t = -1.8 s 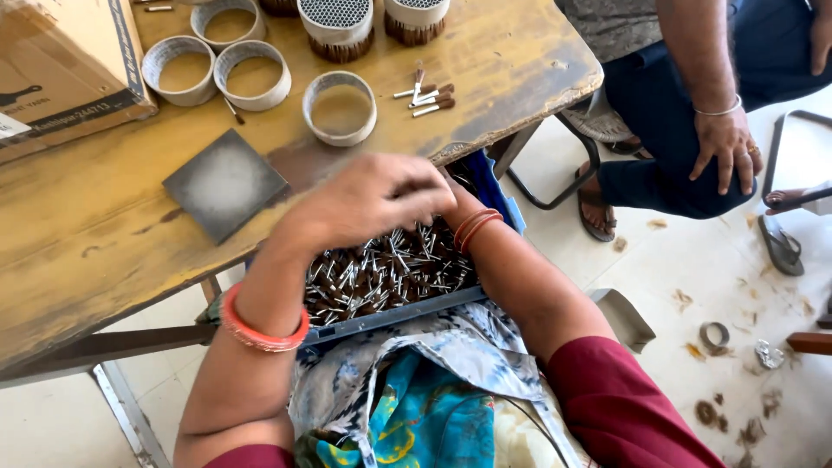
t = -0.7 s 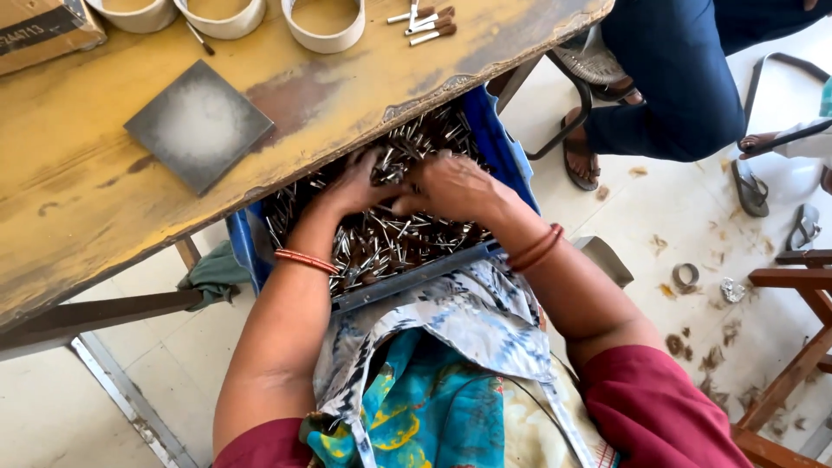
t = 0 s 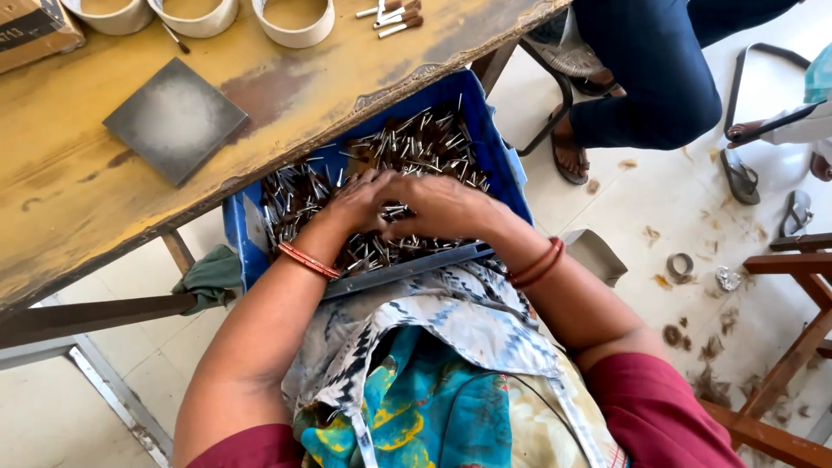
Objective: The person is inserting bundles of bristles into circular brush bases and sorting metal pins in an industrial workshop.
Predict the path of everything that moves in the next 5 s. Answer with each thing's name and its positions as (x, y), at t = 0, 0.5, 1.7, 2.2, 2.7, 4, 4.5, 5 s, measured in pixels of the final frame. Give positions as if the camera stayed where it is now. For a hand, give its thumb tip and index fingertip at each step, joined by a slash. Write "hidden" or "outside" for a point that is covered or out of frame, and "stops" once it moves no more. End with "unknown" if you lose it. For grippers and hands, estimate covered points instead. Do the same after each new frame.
bundle of brown brush tips with metal ferrules: hidden (372, 172) (387, 162) (387, 186) (405, 176) (396, 179) (379, 176) (391, 178)
left hand: (390, 239)/(385, 169) (381, 203)/(362, 182) (400, 174)/(396, 165) (395, 162)/(397, 165) (424, 194)/(418, 170) (417, 192)/(402, 166) (399, 170)/(396, 163) (403, 160)/(408, 160)
right hand: (394, 245)/(377, 208) (397, 193)/(409, 176) (413, 163)/(415, 148) (414, 171)/(411, 159) (426, 166)/(420, 154) (406, 179)/(397, 160) (401, 178)/(399, 152) (417, 165)/(415, 150)

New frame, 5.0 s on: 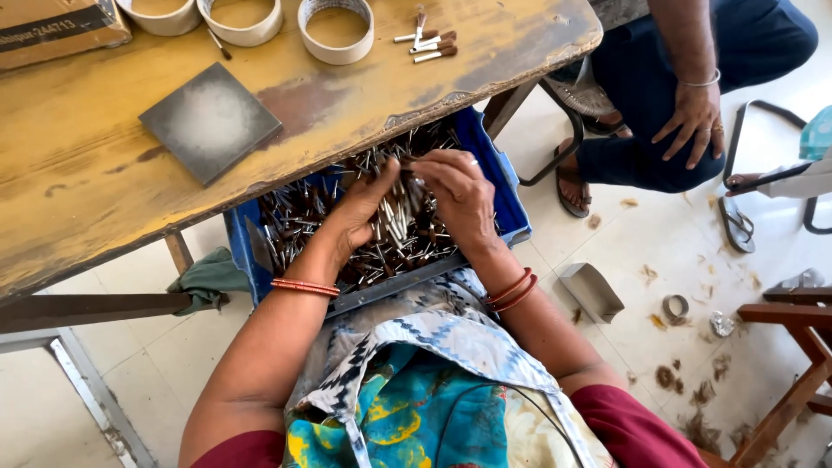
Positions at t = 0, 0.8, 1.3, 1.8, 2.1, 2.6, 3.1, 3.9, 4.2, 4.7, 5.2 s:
bundle of brown brush tips with metal ferrules: (389, 192) (382, 197) (381, 197) (385, 216) (373, 187) (379, 191) (385, 191) (389, 183) (384, 178) (382, 197) (376, 192)
left hand: (401, 176)/(407, 176) (394, 177)/(400, 172) (404, 189)/(402, 184) (407, 192)/(413, 180) (373, 161)/(378, 163) (395, 178)/(400, 175) (405, 207)/(402, 181) (409, 202)/(399, 171) (408, 202)/(398, 177) (400, 194)/(404, 182) (377, 171)/(382, 172)
right hand: (414, 181)/(413, 166) (400, 200)/(396, 184) (423, 170)/(422, 160) (378, 226)/(374, 161) (381, 237)/(358, 208) (384, 238)/(384, 197) (397, 207)/(388, 180) (402, 197)/(400, 165) (401, 203)/(393, 186) (379, 236)/(379, 165) (389, 239)/(369, 224)

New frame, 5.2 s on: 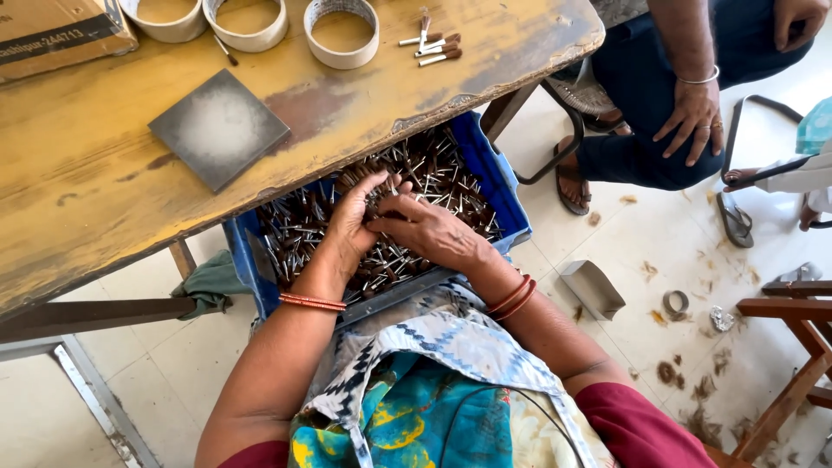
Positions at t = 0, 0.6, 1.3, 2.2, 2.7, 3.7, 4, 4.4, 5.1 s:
bundle of brown brush tips with metal ferrules: (380, 192) (393, 197) (388, 187) (394, 188) (390, 202) (404, 197) (399, 192) (393, 179) (410, 198)
left hand: (381, 172)/(386, 173) (409, 187)/(413, 177) (403, 183)/(399, 168) (410, 189)/(412, 168) (419, 212)/(421, 185) (419, 210)/(418, 182) (420, 197)/(427, 179) (413, 193)/(405, 175) (428, 212)/(418, 164)
right hand: (394, 239)/(374, 224) (390, 238)/(391, 185) (424, 192)/(426, 180) (397, 226)/(403, 187) (391, 242)/(375, 173) (415, 185)/(416, 168) (434, 173)/(431, 176) (422, 191)/(420, 175) (416, 185)/(414, 176)

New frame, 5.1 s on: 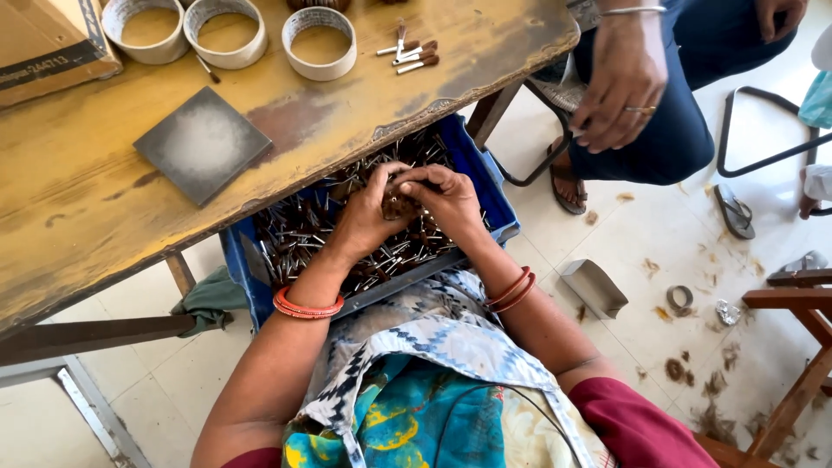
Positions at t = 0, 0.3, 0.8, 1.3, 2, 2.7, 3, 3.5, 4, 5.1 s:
bundle of brown brush tips with metal ferrules: (397, 202) (382, 189) (378, 206) (367, 194) (391, 201) (381, 215) (399, 219) (405, 221) (359, 199) (387, 209)
left hand: (415, 214)/(402, 168) (405, 200)/(395, 171) (398, 210)/(402, 187) (371, 177)/(378, 171) (403, 205)/(403, 186) (398, 235)/(397, 197) (408, 237)/(397, 176) (418, 242)/(403, 167) (372, 190)/(371, 181) (403, 223)/(388, 162)
right hand: (402, 189)/(399, 180) (421, 172)/(420, 163) (374, 242)/(359, 171) (382, 228)/(359, 219) (412, 191)/(412, 186) (388, 257)/(376, 186) (399, 207)/(394, 197) (403, 201)/(399, 193) (383, 230)/(382, 207) (400, 194)/(397, 185)

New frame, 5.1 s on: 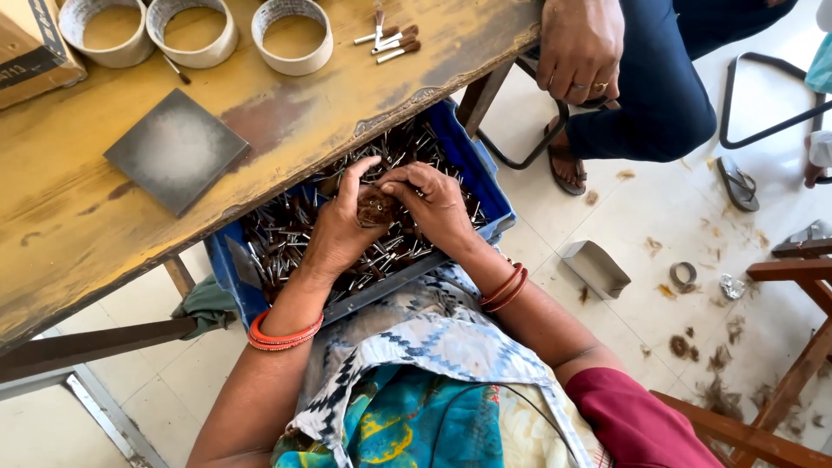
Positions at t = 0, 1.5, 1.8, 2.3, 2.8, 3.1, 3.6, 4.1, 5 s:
bundle of brown brush tips with metal ferrules: (374, 207) (360, 195) (353, 190) (361, 194) (366, 200) (373, 198) (378, 206) (367, 194) (363, 207)
left hand: (392, 220)/(373, 158) (379, 208)/(372, 178) (372, 192)/(370, 176) (381, 205)/(368, 176) (388, 217)/(363, 153) (390, 221)/(357, 149) (391, 219)/(362, 143) (390, 211)/(379, 168) (394, 215)/(396, 191)
right hand: (386, 190)/(383, 181) (367, 223)/(361, 205) (383, 200)/(382, 185) (365, 222)/(356, 204) (372, 201)/(366, 183) (378, 187)/(375, 177) (382, 189)/(379, 184) (393, 175)/(396, 164) (364, 245)/(339, 175)

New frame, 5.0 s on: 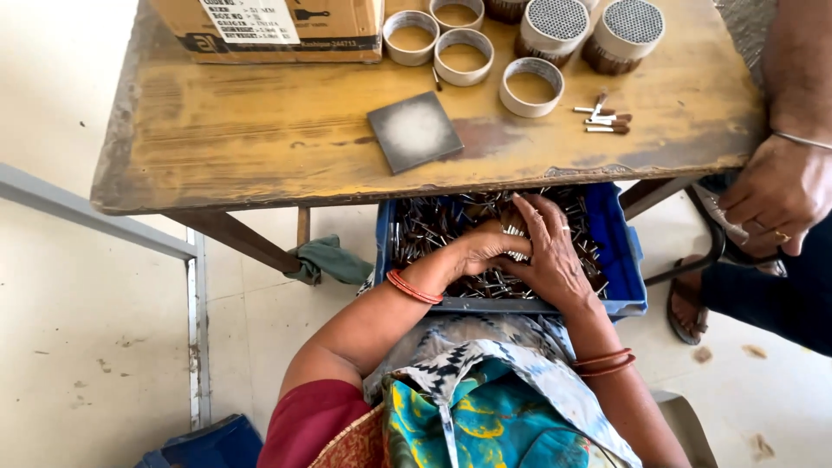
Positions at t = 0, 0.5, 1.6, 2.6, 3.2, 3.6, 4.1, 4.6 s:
cardboard tape ring: (530, 87) (530, 87) (530, 87) (512, 126) (522, 131) stops
bundle of brown brush tips with metal ferrules: (512, 234) (514, 238) (581, 251) (512, 117) (527, 109) stops
left hand: (533, 253)/(543, 233) (533, 253)/(538, 238) (535, 169)/(525, 145) (528, 160)/(487, 47) (531, 191)/(522, 201) (482, 280)/(478, 269) (485, 197)/(462, 170) (492, 297)/(498, 238)
right hand: (501, 265)/(516, 199) (497, 262)/(508, 201) (592, 213)/(577, 226) (485, 111)/(498, 90) (569, 184)/(554, 214) (517, 288)/(507, 273) (512, 271)/(519, 259) (498, 240)/(508, 209)

